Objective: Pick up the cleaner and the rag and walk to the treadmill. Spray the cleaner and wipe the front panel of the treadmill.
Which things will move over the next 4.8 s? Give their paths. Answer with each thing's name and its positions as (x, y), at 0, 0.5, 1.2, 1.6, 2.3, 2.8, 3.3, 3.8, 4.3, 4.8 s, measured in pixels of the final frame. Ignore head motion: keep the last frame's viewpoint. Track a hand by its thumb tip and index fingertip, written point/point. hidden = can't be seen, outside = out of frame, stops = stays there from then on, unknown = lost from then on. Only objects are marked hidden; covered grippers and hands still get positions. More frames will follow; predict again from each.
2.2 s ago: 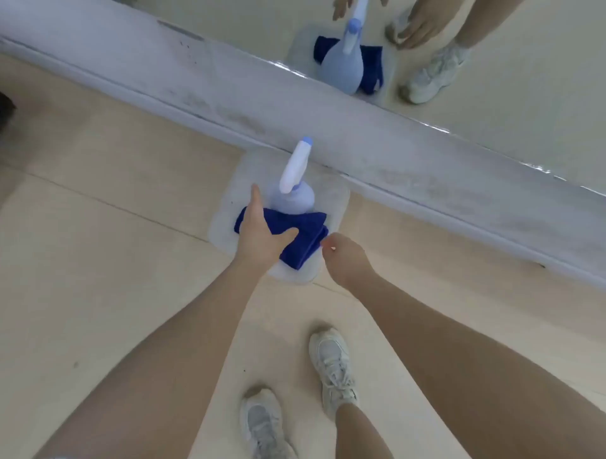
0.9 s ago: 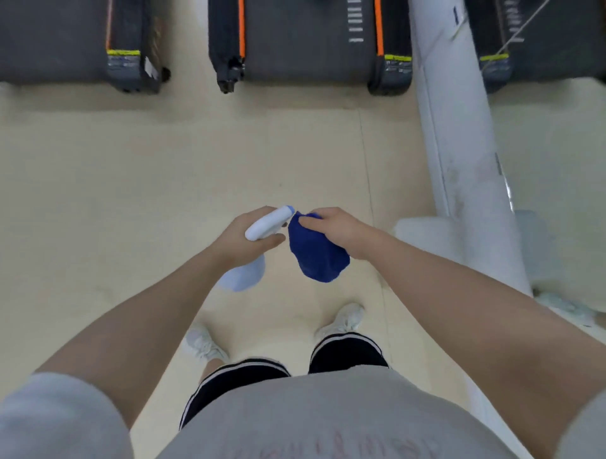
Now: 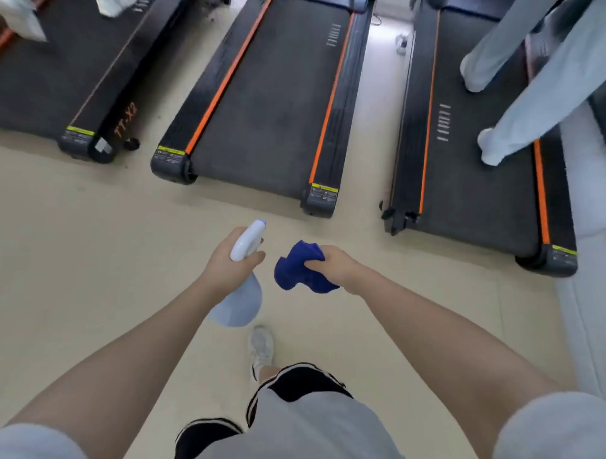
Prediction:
translucent white spray bottle: (241, 279) (199, 92) outside outside outside outside outside outside outside outside
dark blue cleaning rag: (303, 268) (267, 127) (288, 18) outside (318, 1) (319, 17) (307, 1) outside outside (329, 3)
left hand: (262, 248)/(262, 230) (221, 69)/(223, 64) outside outside outside outside outside outside outside outside
right hand: (308, 263)/(306, 265) (278, 96)/(285, 110) outside/(299, 6) outside outside (322, 5)/(320, 11) outside outside outside outside

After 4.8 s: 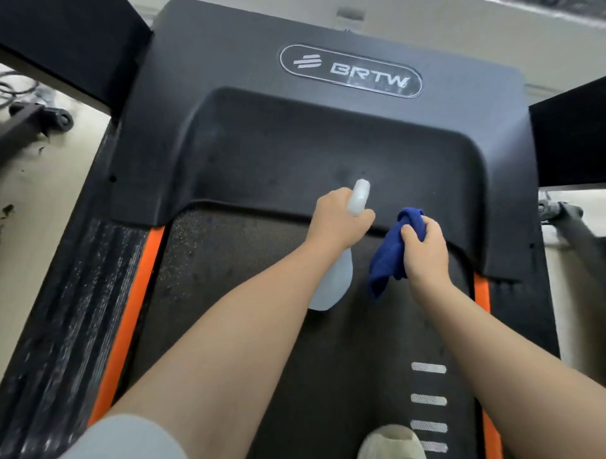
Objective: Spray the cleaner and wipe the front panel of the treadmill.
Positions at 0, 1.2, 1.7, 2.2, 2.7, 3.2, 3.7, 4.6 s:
translucent white spray bottle: (336, 257) (203, 216) (281, 237) (325, 240) (247, 259) (162, 277) (178, 346) (144, 327)
dark blue cleaning rag: (393, 252) (244, 149) (418, 162) (415, 177) (337, 171) (250, 182) (284, 251) (234, 237)
left hand: (361, 211)/(352, 214) (207, 174)/(206, 155) (300, 198)/(305, 187) (342, 203)/(340, 194) (256, 215)/(252, 214) (166, 227)/(165, 225) (185, 286)/(179, 279) (154, 278)/(159, 267)
right hand: (406, 226)/(407, 217) (244, 172)/(228, 143) (404, 173)/(412, 145) (400, 191)/(408, 160) (328, 193)/(334, 162) (254, 189)/(250, 164) (281, 247)/(261, 222) (223, 238)/(211, 215)

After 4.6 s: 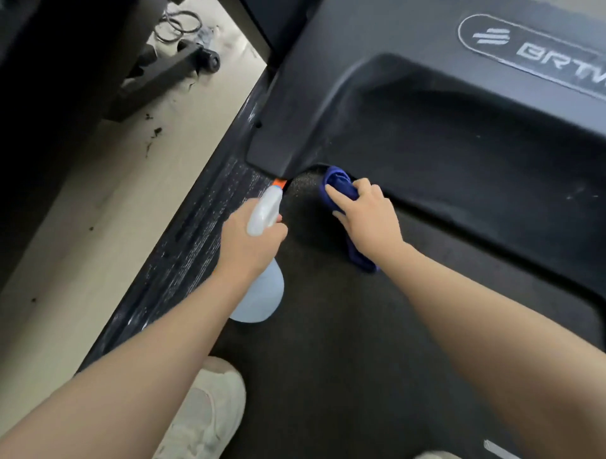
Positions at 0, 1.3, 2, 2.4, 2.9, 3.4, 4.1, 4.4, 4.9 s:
translucent white spray bottle: (259, 267) (253, 262) (253, 294) (253, 286) (249, 285) (247, 285) (247, 284) (246, 285) (238, 284)
dark blue cleaning rag: (347, 210) (326, 209) (337, 222) (333, 206) (326, 210) (319, 224) (322, 223) (319, 205) (297, 227)
left hand: (280, 226)/(282, 218) (270, 226)/(277, 215) (274, 251)/(275, 232) (270, 242)/(274, 227) (263, 245)/(271, 233) (262, 246)/(271, 237) (262, 245)/(272, 230) (258, 244)/(268, 221) (243, 244)/(250, 220)
right hand: (336, 209)/(332, 183) (326, 209)/(311, 186) (337, 211)/(326, 182) (321, 222)/(324, 195) (308, 248)/(305, 218) (306, 250)/(295, 230) (314, 252)/(295, 235) (307, 235)/(295, 219) (303, 242)/(293, 241)

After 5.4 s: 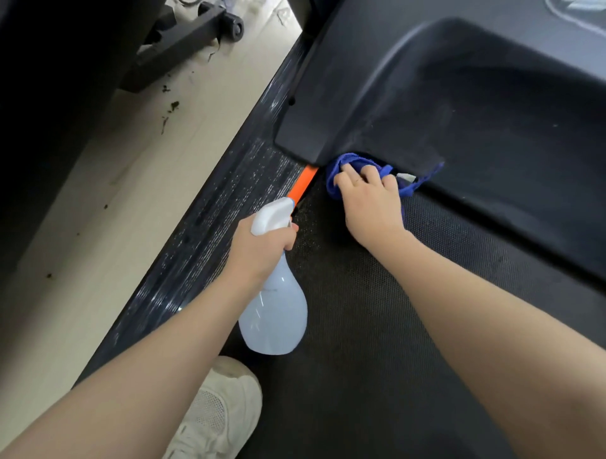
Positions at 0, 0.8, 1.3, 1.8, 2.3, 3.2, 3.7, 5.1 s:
translucent white spray bottle: (274, 285) (302, 252) (260, 272) (266, 300) (330, 304) (424, 367) (438, 342) (434, 286)
dark blue cleaning rag: (365, 180) (358, 175) (340, 211) (336, 251) (450, 226) (586, 360) (594, 368) (578, 297)
left hand: (290, 243)/(299, 228) (320, 202)/(315, 195) (273, 233)/(281, 214) (284, 259)/(291, 244) (356, 260)/(365, 226) (486, 338)/(477, 329) (503, 309)/(490, 281) (481, 254)/(485, 238)
right hand: (359, 205)/(350, 189) (352, 194)/(341, 188) (328, 238)/(317, 228) (336, 279)/(322, 273) (449, 253)/(428, 244) (596, 367)/(594, 340) outside (555, 320)/(553, 277)

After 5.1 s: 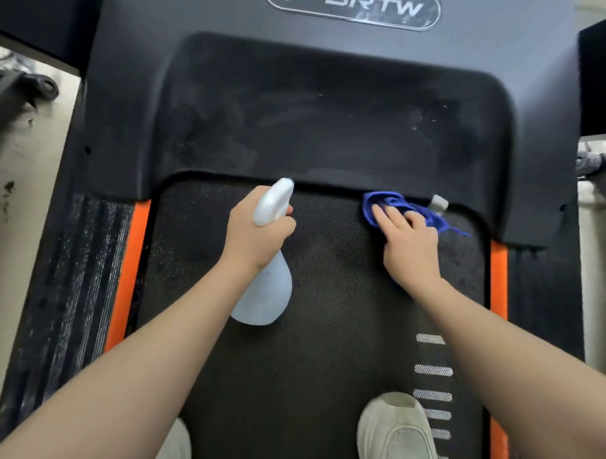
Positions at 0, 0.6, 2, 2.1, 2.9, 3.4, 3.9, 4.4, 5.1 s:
translucent white spray bottle: (265, 263) (268, 262) (316, 219) (317, 230) (328, 278) (382, 303) (350, 292) (358, 275) (365, 278)
dark blue cleaning rag: (400, 218) (384, 227) (412, 177) (466, 178) (405, 231) (489, 293) (459, 262) (460, 235) (471, 238)
left hand: (286, 222)/(291, 207) (293, 222)/(299, 208) (340, 183)/(344, 169) (339, 195)/(345, 182) (363, 242)/(365, 224) (437, 265)/(421, 265) (389, 243)/(376, 239) (396, 230)/(392, 220) (407, 236)/(401, 226)
right hand: (393, 242)/(380, 209) (369, 241)/(361, 203) (396, 196)/(377, 166) (443, 196)/(438, 156) (389, 244)/(371, 219) (510, 281)/(499, 257) (460, 251)/(465, 225) (438, 257)/(436, 229) (457, 255)/(451, 231)

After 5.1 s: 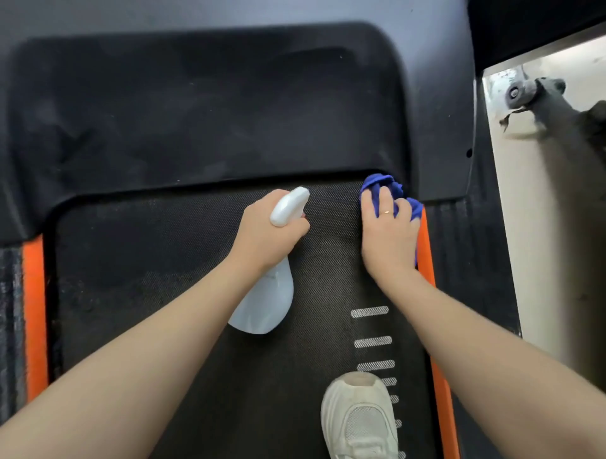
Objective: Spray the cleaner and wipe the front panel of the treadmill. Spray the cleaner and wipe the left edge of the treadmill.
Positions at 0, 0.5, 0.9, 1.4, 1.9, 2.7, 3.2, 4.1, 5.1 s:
translucent white spray bottle: (270, 273) (257, 273) (237, 304) (229, 315) (142, 360) (5, 417) (15, 411) outside outside
dark blue cleaning rag: (390, 203) (338, 237) (337, 239) (315, 251) (226, 283) (106, 274) (95, 280) (7, 277) outside
left hand: (301, 222)/(304, 209) (282, 223)/(287, 209) (257, 252)/(261, 234) (246, 265)/(253, 238) (151, 308)/(154, 284) outside/(4, 340) outside outside outside
right hand: (378, 224)/(373, 199) (331, 268)/(311, 233) (326, 260)/(309, 238) (312, 287)/(286, 260) (197, 305)/(162, 295) (81, 301)/(85, 298) (79, 285)/(46, 265) outside outside

